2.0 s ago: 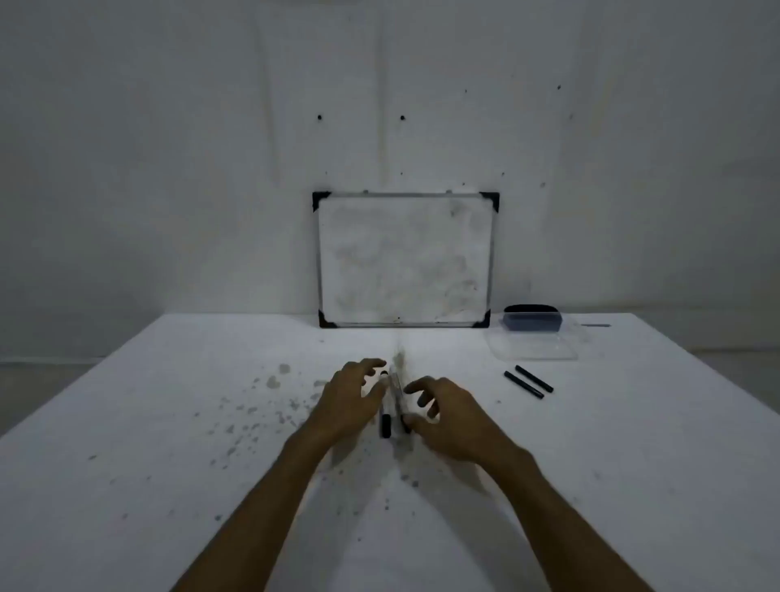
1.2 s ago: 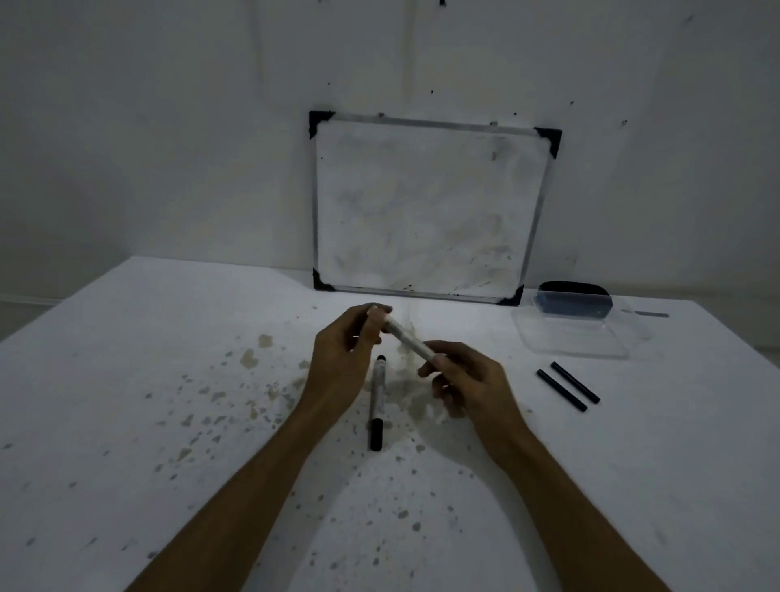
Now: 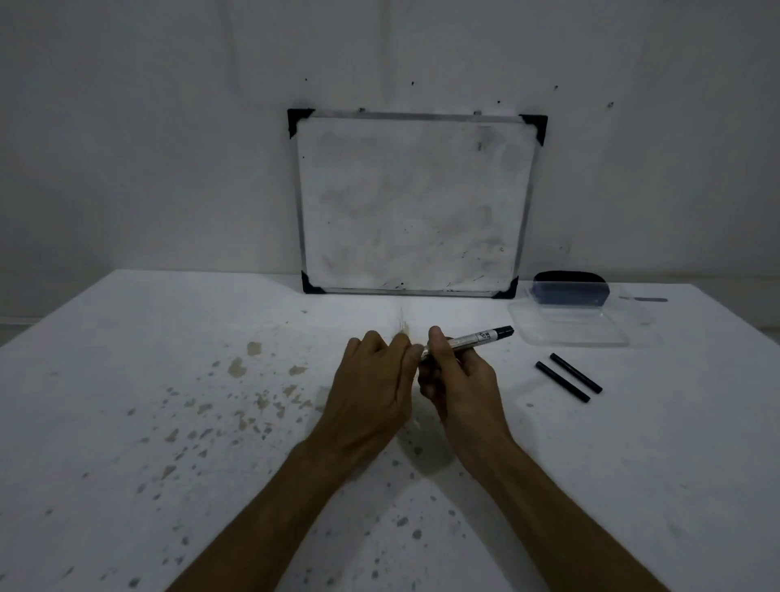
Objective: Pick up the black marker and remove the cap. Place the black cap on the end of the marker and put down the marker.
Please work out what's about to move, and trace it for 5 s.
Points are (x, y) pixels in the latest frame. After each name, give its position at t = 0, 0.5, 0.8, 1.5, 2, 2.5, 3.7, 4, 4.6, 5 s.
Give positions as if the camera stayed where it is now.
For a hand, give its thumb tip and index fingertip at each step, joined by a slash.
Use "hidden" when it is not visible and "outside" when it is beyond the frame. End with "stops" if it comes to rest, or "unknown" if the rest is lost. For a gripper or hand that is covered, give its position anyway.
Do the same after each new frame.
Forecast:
marker with red label: (463, 343) (461, 348) (462, 341) (472, 355) (466, 354) (486, 326) (476, 349) (495, 349) (437, 379) (450, 392)
small white marker end plug: hidden hidden hidden (358, 343) (347, 355) hidden hidden hidden hidden hidden
black ink cartridge: hidden hidden hidden hidden hidden hidden (414, 359) (399, 352) (403, 348) (454, 360)
left hand: (409, 348)/(407, 369) (413, 351)/(407, 360) (398, 335)/(406, 387) (343, 333)/(347, 371) (341, 356)/(335, 348) (363, 329)/(419, 332) (407, 358)/(407, 353) (377, 354)/(375, 351) (383, 354)/(381, 350) (429, 358)/(428, 349)
right hand: (432, 331)/(418, 355) (433, 333)/(420, 356) (425, 336)/(417, 354) (439, 338)/(423, 353) (439, 335)/(424, 353) (416, 343)/(420, 348) (448, 336)/(442, 353) (481, 336)/(460, 347) (438, 384)/(442, 360) (466, 368)/(465, 349)

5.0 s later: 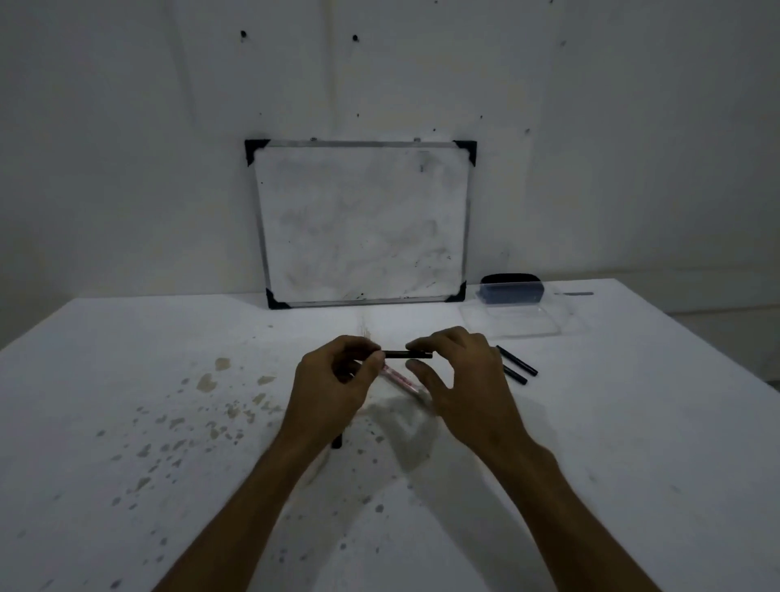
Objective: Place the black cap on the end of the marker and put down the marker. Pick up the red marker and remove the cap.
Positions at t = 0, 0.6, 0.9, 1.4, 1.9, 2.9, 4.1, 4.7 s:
marker with red label: (399, 380) (399, 380) (399, 380) (399, 380) (413, 389) (427, 383) (346, 355) (352, 358)
black ink cartridge: (401, 354) (529, 295) (500, 303) (502, 309) stops
black ink cartridge: (513, 375) (513, 375) (513, 375) (513, 375) (513, 375) (501, 367) (402, 334) (385, 335)
left hand: (379, 355)/(378, 347) (466, 340)/(443, 316) (463, 340)/(441, 315) (458, 335)/(439, 319) (406, 346)/(407, 326) (429, 382)/(432, 371) (357, 358)/(355, 338) (353, 356)/(357, 340)
right hand: (412, 360)/(410, 344) (542, 299)/(539, 298) (511, 300)/(514, 294) (496, 296)/(491, 298) (422, 400)/(425, 390) (506, 373)/(515, 361) (420, 329)/(413, 332) (397, 330)/(391, 319)

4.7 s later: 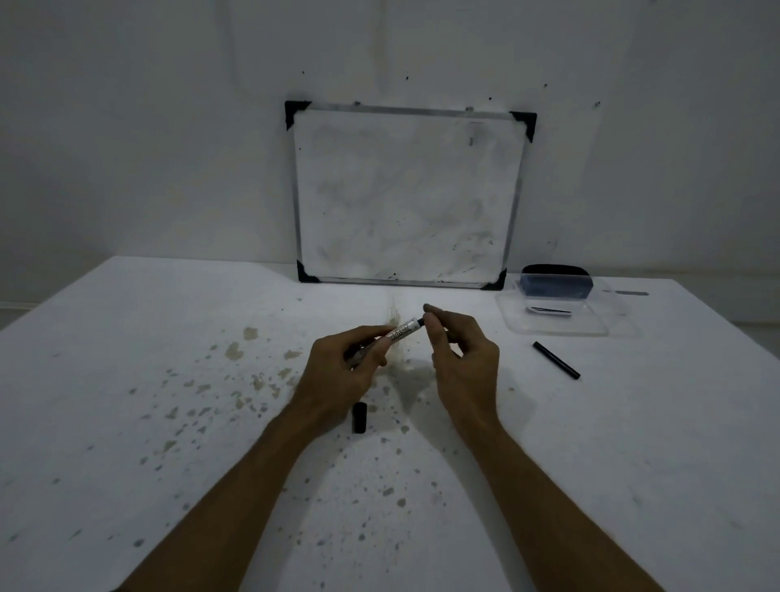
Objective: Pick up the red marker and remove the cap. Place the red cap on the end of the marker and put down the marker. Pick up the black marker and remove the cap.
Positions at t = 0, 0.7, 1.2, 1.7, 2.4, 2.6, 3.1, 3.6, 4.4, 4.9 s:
marker with red label: (385, 342) (290, 305) (326, 303) (382, 338) (384, 339) (379, 343) (415, 309) (506, 303) (483, 300) (478, 313)
small white marker end plug: (337, 343) (337, 343) (383, 309) (432, 319) (420, 319) (416, 324) hidden hidden hidden hidden
left hand: (387, 340)/(392, 323) (290, 301)/(299, 301) (325, 299)/(336, 295) (391, 342)/(389, 321) (386, 342)/(388, 325) (384, 340)/(388, 328) (402, 321)/(415, 320) (483, 337)/(461, 319) (466, 366)/(451, 342) (332, 339)/(339, 322)
right hand: (436, 317)/(431, 305) (336, 338)/(338, 317) (379, 304)/(378, 289) (440, 313)/(433, 316) (425, 321)/(422, 309) (422, 324)/(419, 313) (451, 302)/(444, 301) (486, 313)/(478, 322) (479, 307)/(493, 313) (370, 361)/(386, 362)

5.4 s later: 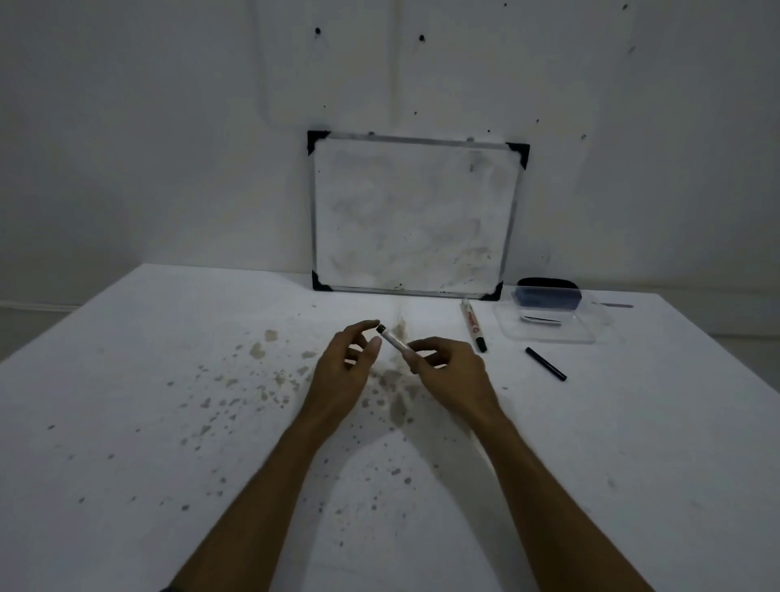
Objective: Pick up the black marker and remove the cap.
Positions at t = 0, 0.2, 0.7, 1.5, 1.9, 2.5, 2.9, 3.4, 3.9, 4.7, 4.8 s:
white marker with black cap: (403, 348) (421, 355) (443, 347) (456, 339) (462, 339) (467, 345) (467, 347) (467, 317) (416, 350) (486, 341) (477, 336)
small black marker end cap: (380, 328) (390, 344) hidden hidden (405, 352) (375, 360) hidden hidden hidden hidden hidden
left hand: (377, 338)/(380, 321) (386, 345)/(388, 341) (407, 358)/(411, 352) (419, 343)/(422, 363) (404, 330)/(402, 371) (386, 359)/(380, 350) (387, 330)/(402, 326) (394, 352)/(427, 351) (390, 352)/(426, 349) (405, 354)/(412, 362) (402, 349)/(407, 353)
right hand: (403, 349)/(408, 345) (426, 355)/(426, 347) (442, 344)/(429, 346) (436, 336)/(428, 355) (440, 332)/(425, 347) (450, 333)/(436, 347) (451, 336)/(438, 346) (439, 318)/(437, 321) (387, 357)/(396, 365) (475, 328)/(455, 354) (466, 332)/(452, 355)

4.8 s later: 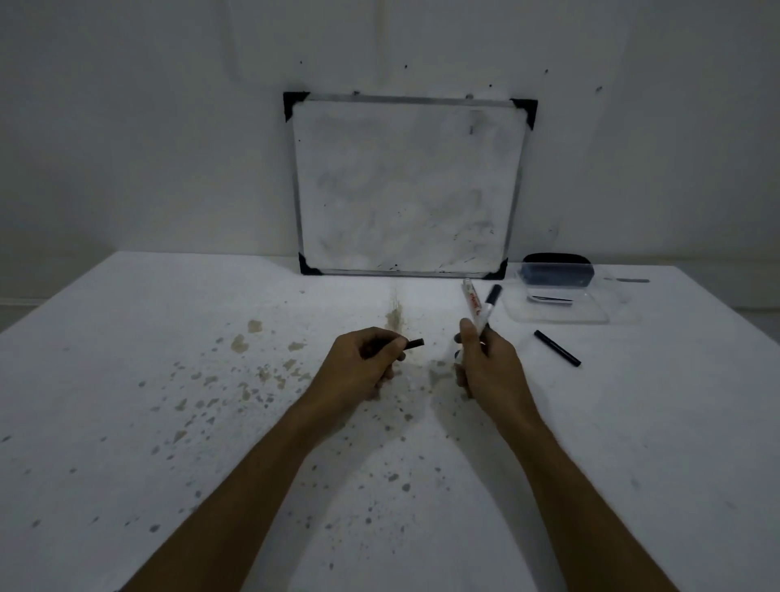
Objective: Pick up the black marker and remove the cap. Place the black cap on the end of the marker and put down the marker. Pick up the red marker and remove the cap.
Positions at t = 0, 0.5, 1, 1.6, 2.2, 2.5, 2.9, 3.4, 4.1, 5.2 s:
white marker with black cap: (481, 321) (440, 362) (442, 378) (442, 378) (442, 378) (442, 378) (442, 378) (450, 377) (413, 373) (411, 328)
black ink cartridge: (405, 345) (423, 341) (561, 284) (561, 293) (554, 296) stops
black ink cartridge: (557, 348) (557, 348) (557, 348) (557, 348) (557, 348) (554, 349) (499, 327) (495, 329) (461, 308) hidden
left hand: (398, 339)/(404, 343) (420, 347)/(425, 333) (565, 285)/(561, 280) (558, 293)/(554, 286) (546, 332)/(544, 320) (477, 383)/(480, 355) (440, 386)/(464, 347) (454, 376)/(460, 367) (425, 338)/(437, 360) (405, 322)/(416, 328)
right hand: (469, 318)/(454, 343) (434, 365)/(445, 345) (631, 341)/(647, 337) (613, 344)/(637, 337) (572, 349)/(577, 345) (567, 362)/(573, 362) (520, 343)/(518, 337) (522, 335)/(515, 327) (478, 301)/(471, 297) (437, 323)/(433, 306)

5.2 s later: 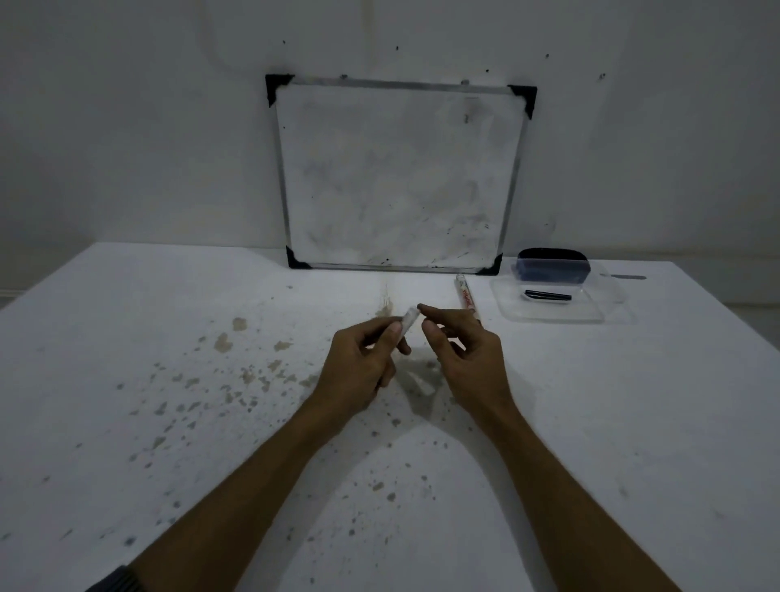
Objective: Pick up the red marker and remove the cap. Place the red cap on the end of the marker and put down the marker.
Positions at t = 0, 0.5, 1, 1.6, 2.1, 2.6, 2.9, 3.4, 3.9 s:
white marker with black cap: (401, 330) (338, 311) (382, 322) (408, 346) (405, 343) (404, 338) (375, 340) (424, 316) (495, 311)
small black marker end cap: (358, 354) (358, 354) (428, 321) (437, 325) (429, 322) (422, 323) (381, 288) (410, 267) (484, 286)
left hand: (395, 324)/(407, 330) (341, 301)/(346, 301) (381, 319)/(389, 314) (415, 348)/(419, 324) (402, 339)/(414, 328) (397, 335)/(407, 351) (375, 315)/(392, 313) (399, 308)/(403, 307) (428, 347)/(415, 315)
right hand: (429, 325)/(424, 307) (353, 357)/(360, 327) (434, 330)/(426, 318) (449, 322)/(437, 314) (438, 327)/(428, 314) (430, 324)/(423, 310) (404, 340)/(413, 333) (434, 344)/(431, 343) (501, 321)/(510, 322)

